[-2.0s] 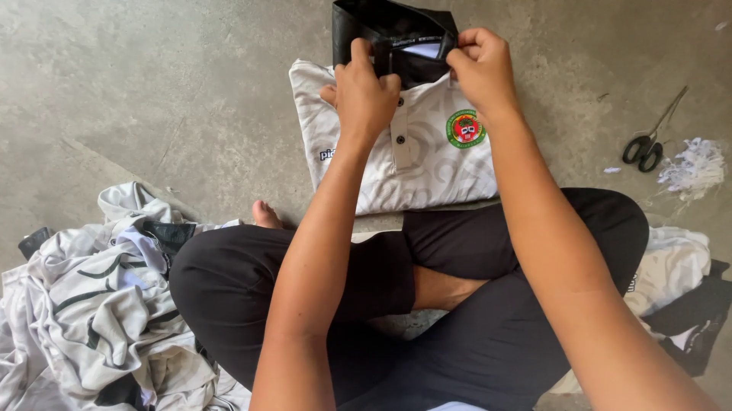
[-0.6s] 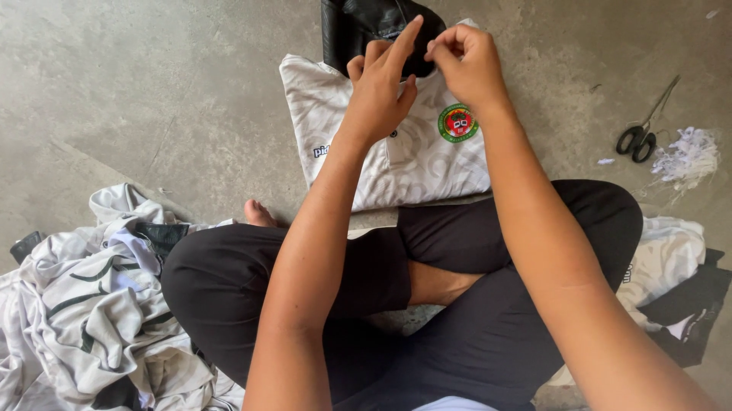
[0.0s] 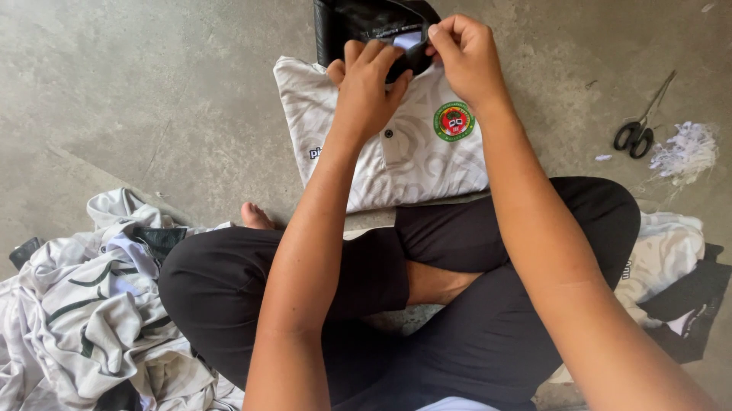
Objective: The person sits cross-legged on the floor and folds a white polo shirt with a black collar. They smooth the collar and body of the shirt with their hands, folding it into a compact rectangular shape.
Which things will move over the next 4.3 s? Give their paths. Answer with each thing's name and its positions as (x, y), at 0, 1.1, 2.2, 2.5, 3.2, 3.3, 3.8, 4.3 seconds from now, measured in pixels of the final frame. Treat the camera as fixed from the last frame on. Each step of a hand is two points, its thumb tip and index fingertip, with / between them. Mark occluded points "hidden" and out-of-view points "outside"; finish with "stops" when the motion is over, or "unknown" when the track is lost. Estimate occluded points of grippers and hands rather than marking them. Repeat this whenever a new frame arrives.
left hand: (410, 73)/(401, 55) (383, 46)/(382, 55) (400, 80)/(399, 67) (408, 82)/(407, 82) outside outside outside unknown
right hand: (432, 26)/(430, 43) (422, 53)/(419, 48) (433, 30)/(427, 28) (425, 45)/(437, 27) (451, 20)/(457, 7) (449, 21)/(454, 10) (422, 30)/(432, 17) (430, 30)/(438, 34)

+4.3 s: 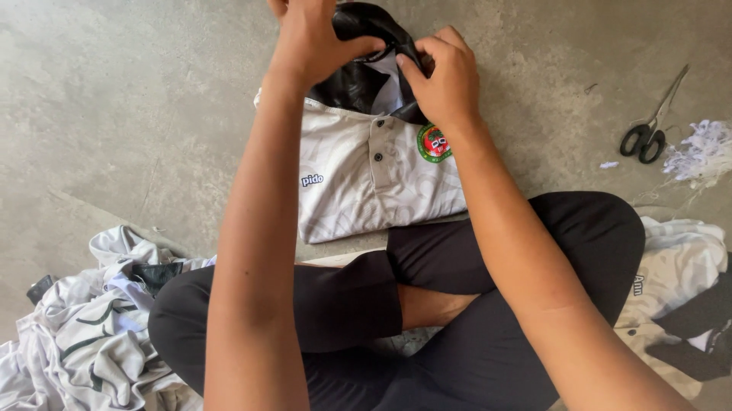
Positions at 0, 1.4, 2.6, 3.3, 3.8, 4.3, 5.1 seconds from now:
white polo shirt with black collar and round green-red badge: (376, 136) (369, 140) (362, 140) stops
right hand: (402, 57)/(412, 60) (394, 56)/(388, 35) (385, 54)/(389, 50) (388, 60)/(382, 45) (407, 45)/(409, 45) (385, 64)/(386, 59) (382, 55)/(388, 60)

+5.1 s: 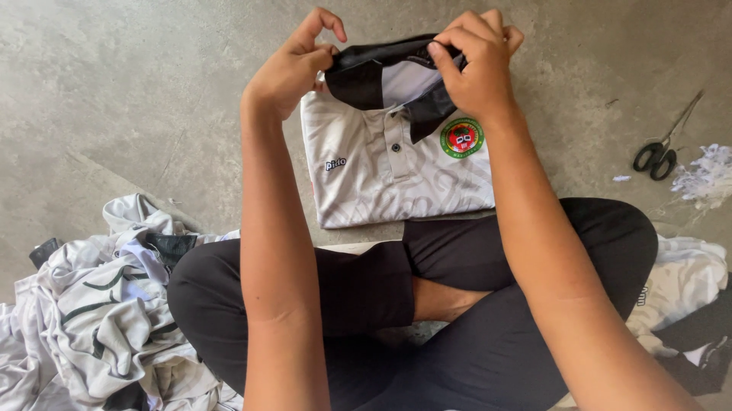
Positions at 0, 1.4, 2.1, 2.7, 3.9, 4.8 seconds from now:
left hand: (330, 61)/(341, 42) (346, 76)/(329, 83) (362, 79)/(346, 55) (343, 56)/(354, 41) (449, 92)/(417, 76) (413, 88)/(398, 80)
right hand: (429, 46)/(434, 52) (436, 48)/(444, 58) (443, 46)/(448, 54) (369, 97)/(390, 93) (460, 80)/(436, 67) (443, 55)/(456, 19)

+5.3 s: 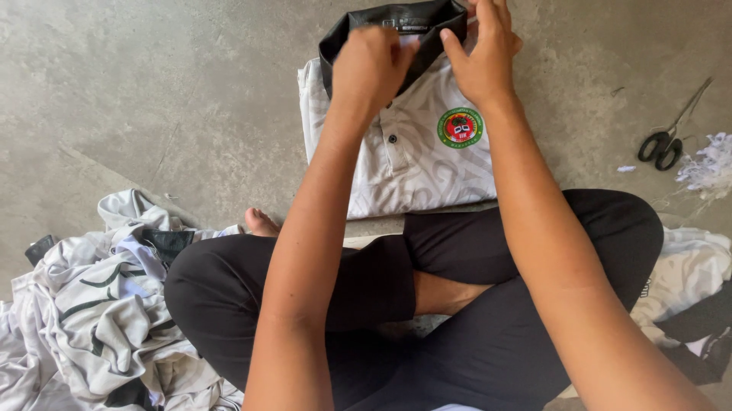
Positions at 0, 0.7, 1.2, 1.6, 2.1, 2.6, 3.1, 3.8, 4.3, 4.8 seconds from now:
white polo shirt with black collar and round green-red badge: (399, 119) (399, 120) (399, 127) (400, 126) (398, 157) (391, 167) (390, 153) (388, 148) (386, 156) (383, 146)
left hand: (412, 45)/(386, 61) (337, 27)/(327, 25) (326, 77)/(319, 50) (331, 161)/(303, 166) (311, 175)/(311, 180) (310, 196)/(300, 196) (289, 119)/(276, 109) (275, 112)/(277, 115) (302, 115)/(300, 89) (383, 101)/(371, 109)
right hand: (447, 35)/(461, 8) (451, 29)/(443, 15) (473, 60)/(479, 25) (489, 137)/(514, 134) (486, 166)/(494, 170) (475, 161)/(490, 161) (480, 119)/(490, 112) (487, 79)/(491, 83) (452, 81)/(450, 75) (415, 93)/(414, 99)

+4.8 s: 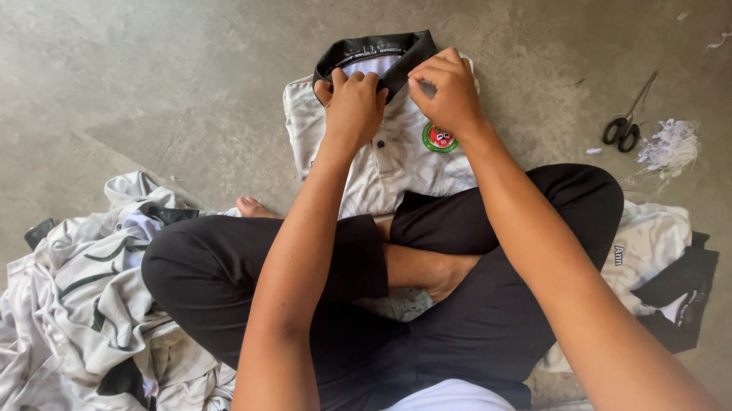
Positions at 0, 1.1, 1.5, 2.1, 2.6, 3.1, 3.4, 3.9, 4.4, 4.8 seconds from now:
left hand: (383, 88)/(372, 97) (380, 92)/(371, 71) (393, 83)/(382, 81) (373, 93)/(375, 87) (373, 91)/(373, 81) (381, 93)/(369, 76) (375, 93)/(367, 71) (374, 98)/(368, 73) (374, 100)/(369, 88) (374, 96)/(360, 92)
right hand: (412, 79)/(411, 85) (408, 46)/(410, 14) (424, 24)/(415, 30) (424, 36)/(407, 35) (422, 33)/(422, 21) (391, 74)/(387, 67) (394, 60)/(385, 45) (394, 58)/(393, 42) (385, 73)/(384, 59) (406, 83)/(402, 45)

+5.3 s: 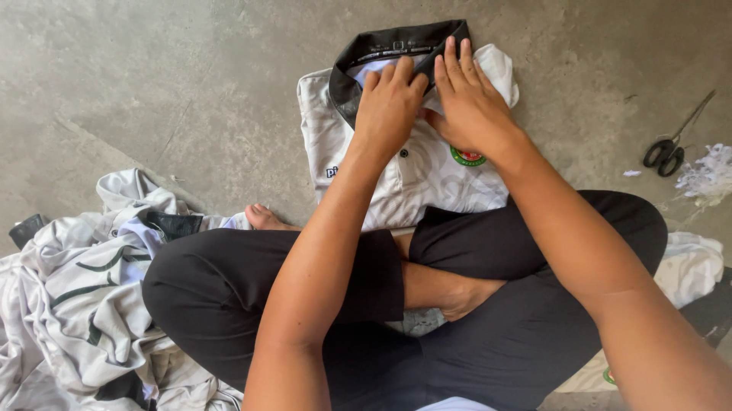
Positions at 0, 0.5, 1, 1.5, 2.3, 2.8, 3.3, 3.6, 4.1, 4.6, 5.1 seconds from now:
left hand: (408, 100)/(414, 92) (419, 102)/(415, 102) (414, 117)/(413, 112) (414, 150)/(406, 132) (395, 112)/(400, 106) (410, 120)/(414, 103) (412, 109)/(399, 111) (398, 112)/(400, 103) (396, 112)/(394, 116) (405, 130)/(404, 97) (399, 139)/(399, 105)
right hand: (423, 112)/(439, 55) (448, 72)/(463, 31) (441, 76)/(470, 34) (429, 94)/(476, 37) (425, 93)/(472, 35) (425, 92)/(472, 36) (418, 96)/(474, 35) (416, 95)/(473, 34) (421, 117)/(410, 76) (416, 129)/(406, 92) (421, 127)/(404, 101)

